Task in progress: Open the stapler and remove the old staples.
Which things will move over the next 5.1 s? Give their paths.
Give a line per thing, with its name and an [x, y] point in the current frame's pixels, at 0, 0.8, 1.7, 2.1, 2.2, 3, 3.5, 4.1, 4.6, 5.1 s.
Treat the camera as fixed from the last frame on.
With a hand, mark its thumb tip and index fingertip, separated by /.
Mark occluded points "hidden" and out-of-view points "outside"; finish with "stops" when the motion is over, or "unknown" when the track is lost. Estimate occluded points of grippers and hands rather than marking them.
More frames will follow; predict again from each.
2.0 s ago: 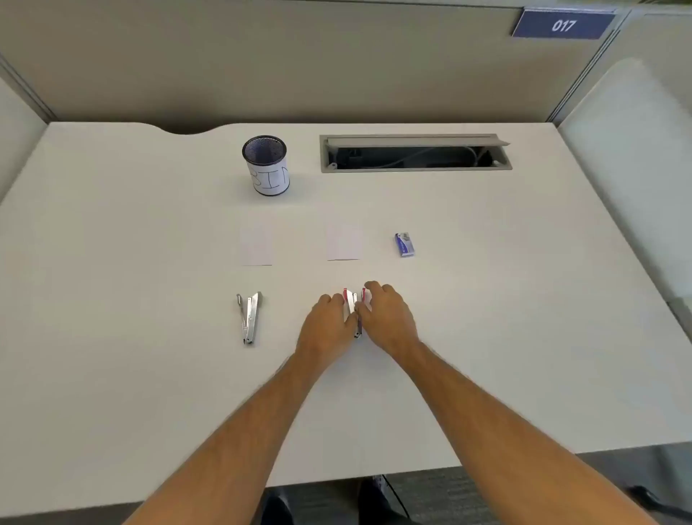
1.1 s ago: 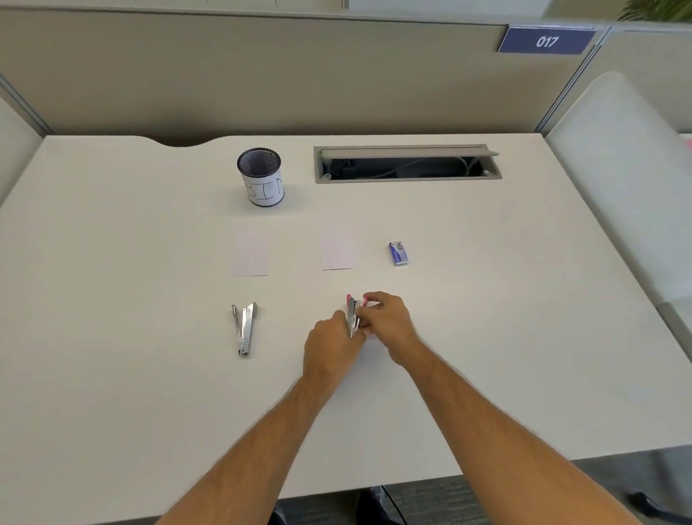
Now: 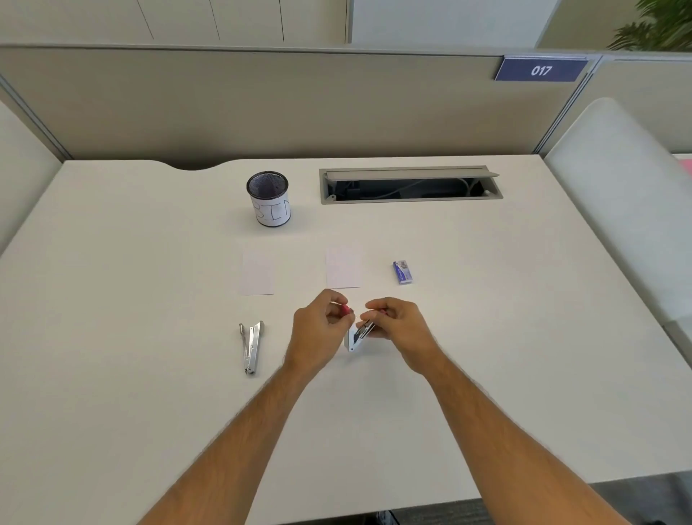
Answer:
metal stapler with red tips: [356, 331] [352, 343] [349, 351] [349, 356] [349, 355] [351, 330] [341, 332] stops
left hand: [351, 316]/[347, 307] [358, 349]/[353, 318] [364, 341]/[372, 314] [360, 323]/[359, 325] [360, 324]/[356, 327] [358, 332]/[349, 324] [342, 333]/[339, 335] [341, 329]/[339, 335] [341, 333]/[337, 337] [339, 340]/[335, 344]
right hand: [368, 317]/[368, 311] [375, 304]/[366, 296] [372, 305]/[362, 300] [367, 307]/[358, 302] [368, 307]/[358, 302] [374, 291]/[367, 284] [358, 315]/[352, 314] [359, 318]/[352, 319] [355, 322]/[347, 329] [380, 308]/[371, 314]

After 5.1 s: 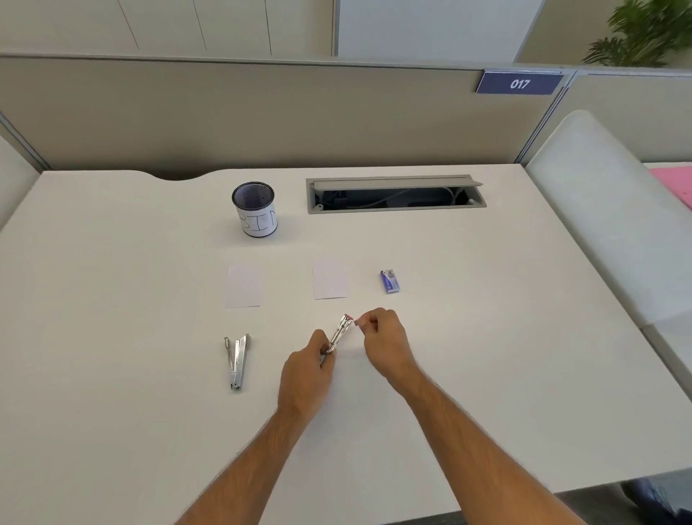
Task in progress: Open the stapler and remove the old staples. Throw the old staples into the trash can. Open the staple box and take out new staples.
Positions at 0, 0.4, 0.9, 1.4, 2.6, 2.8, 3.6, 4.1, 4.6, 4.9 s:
small blue staple box: [389, 281] [389, 281] [389, 281] [389, 281] [389, 281] [389, 281] [387, 280] [388, 295] [382, 298] [372, 297]
short strip of old staples: [356, 323] [370, 329] [352, 317] [297, 246] hidden hidden hidden hidden hidden hidden
left hand: [327, 351]/[323, 355] [338, 345]/[336, 345] [326, 315]/[317, 315] [256, 256]/[256, 261] [242, 225]/[243, 232] [271, 245]/[272, 251] [343, 288]/[345, 292] [383, 288]/[378, 286] [380, 301]/[373, 295] [367, 298]/[359, 294]
right hand: [368, 318]/[360, 324] [380, 325]/[371, 331] [361, 313]/[354, 317] [308, 243]/[300, 246] [295, 204]/[290, 202] [342, 241]/[341, 234] [387, 284]/[398, 284] [384, 295]/[386, 300] [383, 309]/[383, 304] [381, 315]/[381, 302]

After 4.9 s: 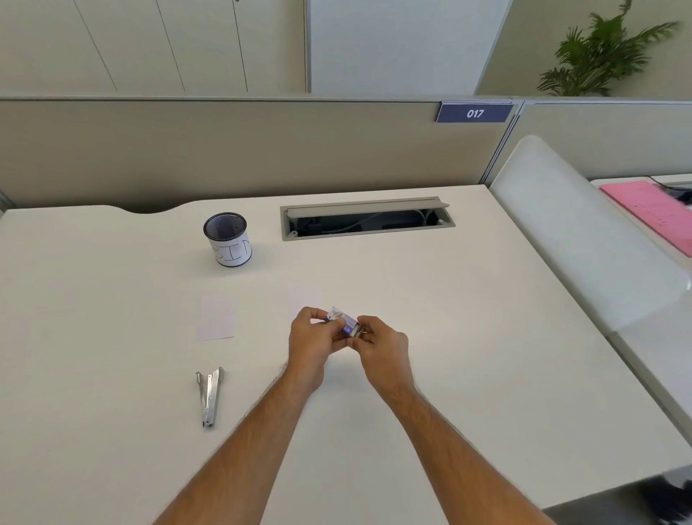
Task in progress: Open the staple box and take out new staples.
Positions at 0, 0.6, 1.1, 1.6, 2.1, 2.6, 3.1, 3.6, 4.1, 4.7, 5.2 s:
strip of new staples: hidden hidden hidden hidden hidden hidden hidden hidden hidden [350, 321] [377, 312]
left hand: [339, 324]/[331, 320] [329, 314]/[323, 317] [341, 321]/[327, 315] stops
right hand: [354, 340]/[353, 326] [354, 343]/[352, 328] [354, 338]/[352, 322] [354, 336]/[348, 327] [351, 335]/[350, 324] [351, 333]/[348, 330] [359, 330]/[354, 327] [350, 329]/[349, 324] [352, 331]/[348, 326] [359, 317]/[358, 317] [383, 310]/[377, 305]

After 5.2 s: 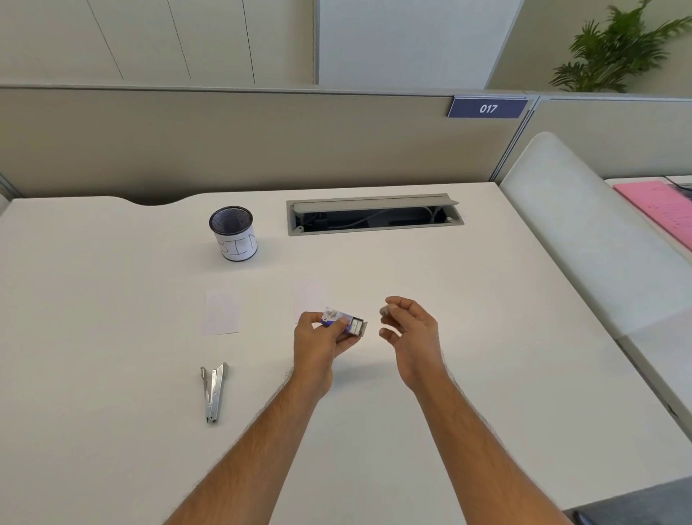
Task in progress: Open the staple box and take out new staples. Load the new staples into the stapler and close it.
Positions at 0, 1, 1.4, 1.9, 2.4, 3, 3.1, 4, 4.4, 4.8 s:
small blue staple box: [344, 322] [351, 323] [354, 323] [362, 323] [387, 317] [395, 300] stops
strip of new staples: [384, 311] hidden hidden hidden hidden hidden hidden [353, 320] [326, 334] [324, 343]
left hand: [345, 320]/[333, 315] [348, 323]/[346, 314] [349, 323]/[346, 311] [359, 327]/[355, 309] [345, 329]/[346, 323] [314, 322]/[326, 319] [315, 320]/[326, 317] [317, 338]/[322, 341] [322, 337]/[326, 343] [317, 343]/[319, 351]
right hand: [390, 309]/[384, 304] [366, 331]/[367, 331] [369, 333]/[368, 333] [364, 336]/[368, 322] [387, 324]/[392, 318] [395, 309]/[398, 309] [396, 308]/[399, 307] [354, 329]/[352, 318] [322, 346]/[325, 334] [324, 345]/[326, 335]

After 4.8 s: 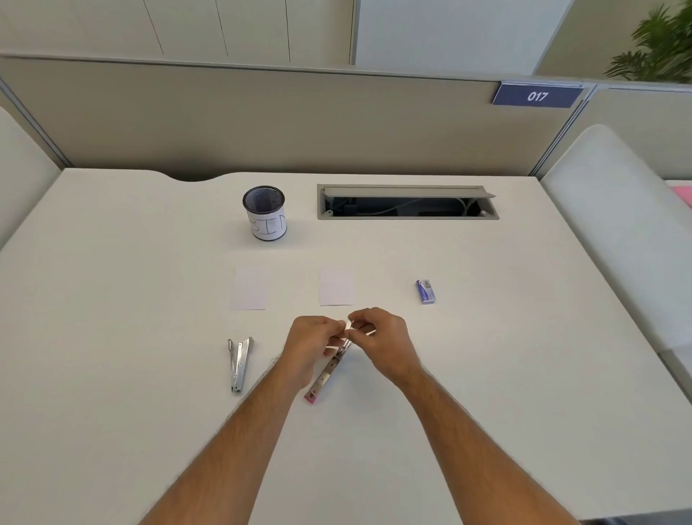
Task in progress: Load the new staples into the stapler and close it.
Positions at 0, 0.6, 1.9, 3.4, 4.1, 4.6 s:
metal stapler with red tips: [332, 364] [336, 357] [337, 357] [338, 359] [341, 358] [351, 338]
left hand: [341, 327]/[343, 335] [333, 365]/[331, 364] [334, 366]/[333, 364] [333, 369]/[333, 366] [338, 365]/[331, 368] [341, 360]/[339, 339]
right hand: [348, 330]/[351, 319] [346, 347]/[348, 337] [356, 355]/[340, 351] [363, 341]/[360, 349] [349, 343]/[355, 334] [357, 339]/[346, 322]

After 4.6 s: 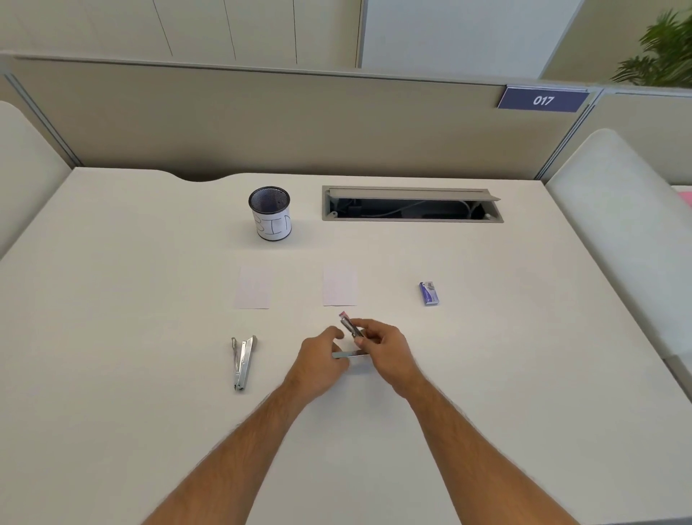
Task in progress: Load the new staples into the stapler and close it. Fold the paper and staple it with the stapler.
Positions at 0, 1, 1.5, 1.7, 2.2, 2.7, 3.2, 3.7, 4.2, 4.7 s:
metal stapler with red tips: [354, 338] [351, 345] [361, 344] [355, 344] [349, 354] stops
small white paper sheet: [339, 286] [339, 286] [339, 286] [339, 286] [339, 286] [340, 288] [329, 275] [326, 300] [329, 290] [328, 305]
left hand: [343, 359]/[342, 338] [334, 352]/[336, 337] [316, 335]/[328, 320] [315, 328]/[327, 318] [306, 312]/[316, 300] [320, 288]/[317, 270] [326, 279]/[317, 273] [304, 293]/[321, 285] [320, 293]/[321, 292] [327, 306]/[322, 277]
right hand: [360, 339]/[349, 321] [356, 356]/[347, 341] [358, 351]/[367, 348] [352, 346]/[361, 348] [344, 305]/[355, 296] [337, 296]/[361, 290] [335, 296]/[342, 288] [349, 297]/[337, 286] [338, 292]/[331, 291] [338, 299]/[341, 310]

